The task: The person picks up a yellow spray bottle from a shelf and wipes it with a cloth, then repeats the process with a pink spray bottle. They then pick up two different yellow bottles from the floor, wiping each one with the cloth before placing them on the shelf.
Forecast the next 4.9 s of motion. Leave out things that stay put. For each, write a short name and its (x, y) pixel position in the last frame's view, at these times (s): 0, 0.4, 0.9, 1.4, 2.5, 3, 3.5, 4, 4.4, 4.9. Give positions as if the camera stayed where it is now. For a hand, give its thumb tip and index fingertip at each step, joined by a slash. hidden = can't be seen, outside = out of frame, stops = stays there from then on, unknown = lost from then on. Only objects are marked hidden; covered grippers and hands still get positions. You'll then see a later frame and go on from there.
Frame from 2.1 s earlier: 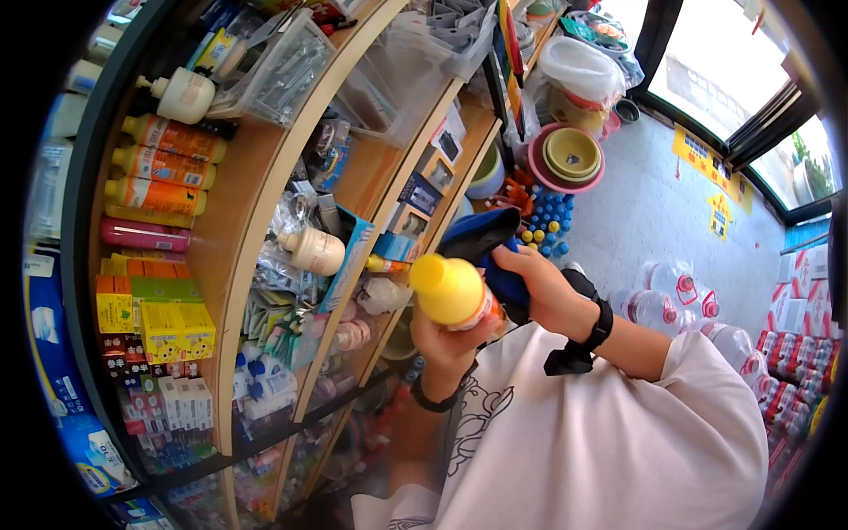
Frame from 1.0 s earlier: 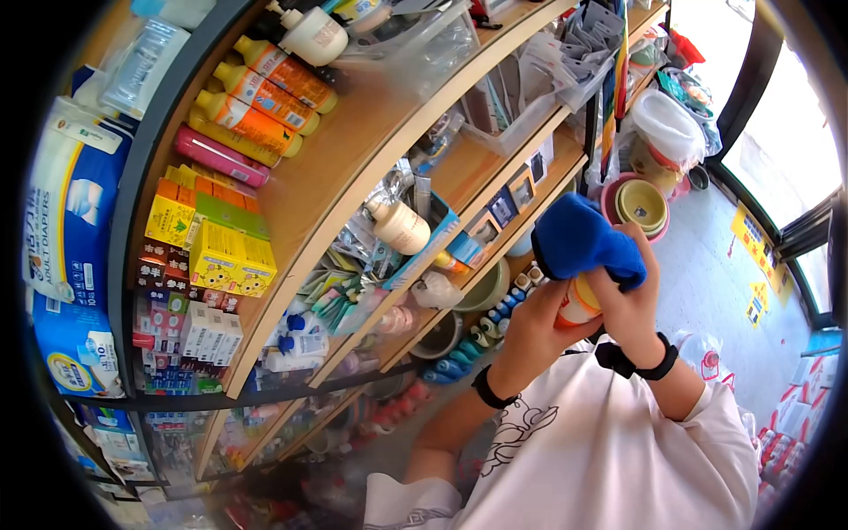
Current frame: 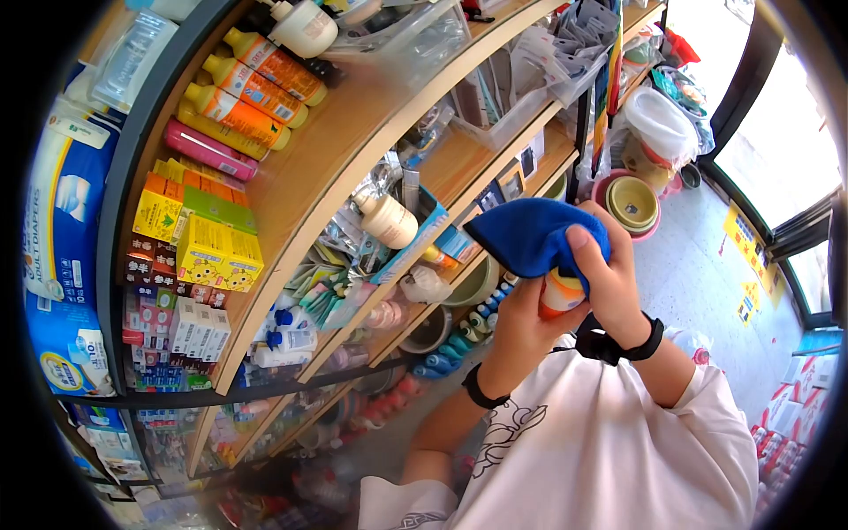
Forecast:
yellow bottle with orange label: (562, 289) (566, 279) (565, 283) (564, 287) (228, 149) (223, 147) (221, 144) stops
blue and grey cloth: (541, 236) (591, 218) (541, 305) (626, 196) (638, 255) (647, 252) (643, 259) (630, 263) (647, 267) (688, 301)
left hand: (588, 303)/(560, 257) (591, 294)/(559, 238) (604, 320)/(598, 275) (579, 323)/(556, 267) (228, 114)/(210, 129) (220, 113)/(204, 134) (216, 115)/(202, 129) (213, 123)/(209, 130) (231, 135)/(232, 133) (589, 253)/(590, 238)
right hand: (564, 234)/(555, 220) (575, 233)/(600, 210) (588, 298)/(583, 264) (653, 167)/(639, 176) (640, 214)/(635, 226) (652, 216)/(645, 226) (649, 221)/(643, 232) (637, 225)/(631, 237) (658, 234)/(647, 242) (698, 292)/(697, 285)

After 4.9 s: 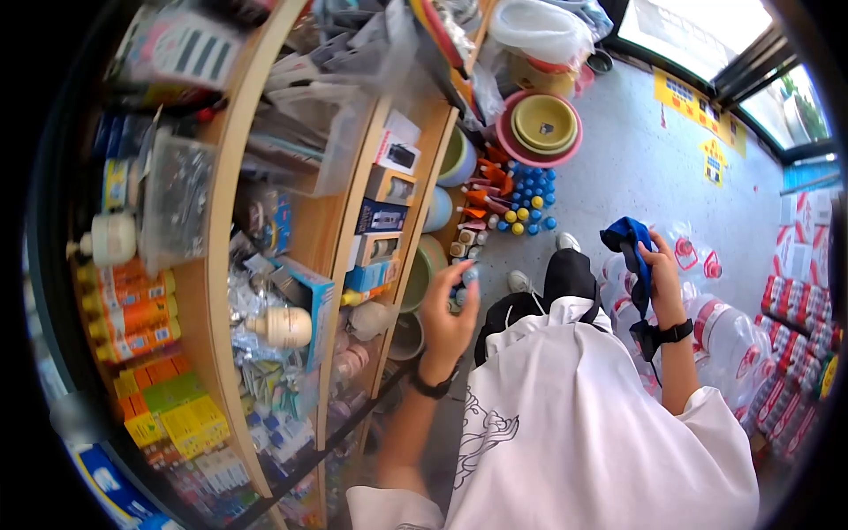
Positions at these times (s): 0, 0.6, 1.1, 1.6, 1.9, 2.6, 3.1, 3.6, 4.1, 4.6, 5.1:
yellow bottle with orange label: (537, 203) (537, 203) (532, 207) (526, 212) (526, 212) (523, 215) (538, 230) (542, 248) (507, 276) (443, 322) (372, 345)
blue and grey cloth: (631, 254) (610, 251) (588, 246) (595, 243) (595, 243) (590, 236) (587, 198) (515, 198) (415, 320) (378, 373) (422, 391)
left hand: (470, 283)/(465, 264) (543, 227)/(537, 223) (547, 200)/(538, 191) (546, 202)/(538, 194) (546, 202)/(539, 195) (542, 206)/(534, 196) (557, 210)/(539, 197) (545, 252)/(530, 232) (492, 345)/(462, 321) (404, 401)/(310, 379) (321, 478)/(241, 423)
right hand: (640, 241)/(638, 228) (612, 249)/(614, 247) (589, 244)/(589, 245) (597, 241)/(596, 243) (598, 241)/(597, 243) (594, 235)/(594, 237) (598, 200)/(591, 199) (554, 231)/(537, 210) (450, 368)/(434, 348) (408, 396)/(367, 334) (375, 404)/(354, 345)

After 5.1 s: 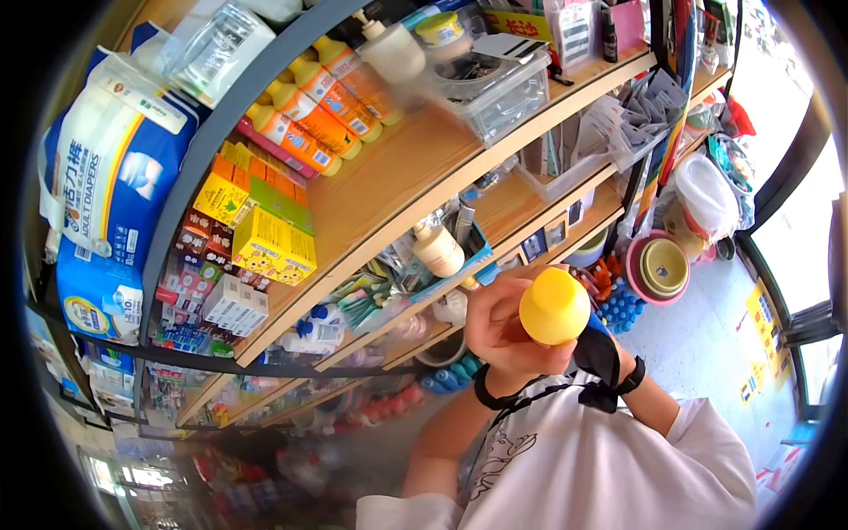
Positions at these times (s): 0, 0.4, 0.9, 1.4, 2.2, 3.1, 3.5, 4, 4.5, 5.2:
yellow bottle with orange label: (554, 307) (523, 310) (488, 305) (499, 315) (464, 315) (496, 333) (508, 333) (556, 312) (541, 354) (590, 314)
blue and grey cloth: (595, 350) (555, 363) (536, 356) (551, 346) (512, 368) (516, 367) (515, 359) (549, 343) (561, 320) (591, 331)
left hand: (573, 346)/(500, 271) (536, 327)/(513, 274) (468, 321)/(497, 256) (499, 342)/(506, 273) (490, 351)/(495, 308) (487, 352)/(497, 324) (531, 341)/(508, 303) (554, 396)/(550, 353) (558, 378)/(523, 335) (579, 367)/(508, 307)
right hand: (579, 334)/(544, 298) (548, 372)/(547, 306) (523, 369)/(535, 316) (554, 327)/(528, 311) (503, 360)/(503, 331) (494, 378)/(524, 327) (491, 375)/(523, 305) (529, 347)/(561, 284) (535, 344)/(570, 266) (564, 336)/(597, 290)

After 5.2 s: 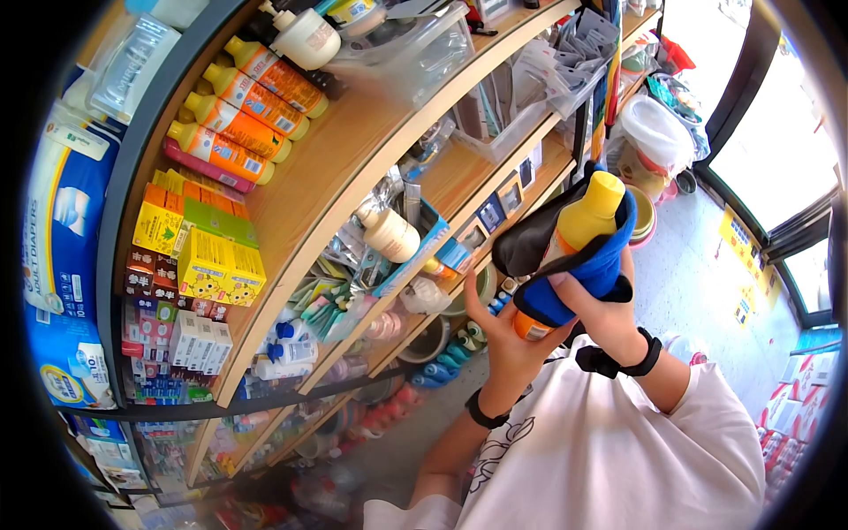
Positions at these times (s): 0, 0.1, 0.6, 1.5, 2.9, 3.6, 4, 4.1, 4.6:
yellow bottle with orange label: (570, 252) (568, 252) (587, 229) (507, 283) (222, 183) (211, 181) (209, 173) (210, 173) (207, 182)
blue and grey cloth: (576, 269) (577, 265) (574, 271) (534, 327) (562, 286) (578, 259) (575, 256) (575, 257) (566, 251)
left hand: (572, 316)/(477, 267) (569, 318)/(470, 270) (570, 325)/(498, 274) (515, 302)/(500, 258) (199, 150)/(193, 151) (199, 151)/(177, 174) (199, 157)/(160, 165) (202, 157)/(166, 165) (256, 180)/(252, 177)
right hand: (548, 280)/(572, 223) (547, 278)/(570, 223) (546, 278)/(567, 235) (521, 354)/(525, 290) (554, 295)/(555, 283) (575, 262)/(576, 255) (570, 262)/(572, 252) (569, 262)/(571, 252) (559, 259)/(562, 246)

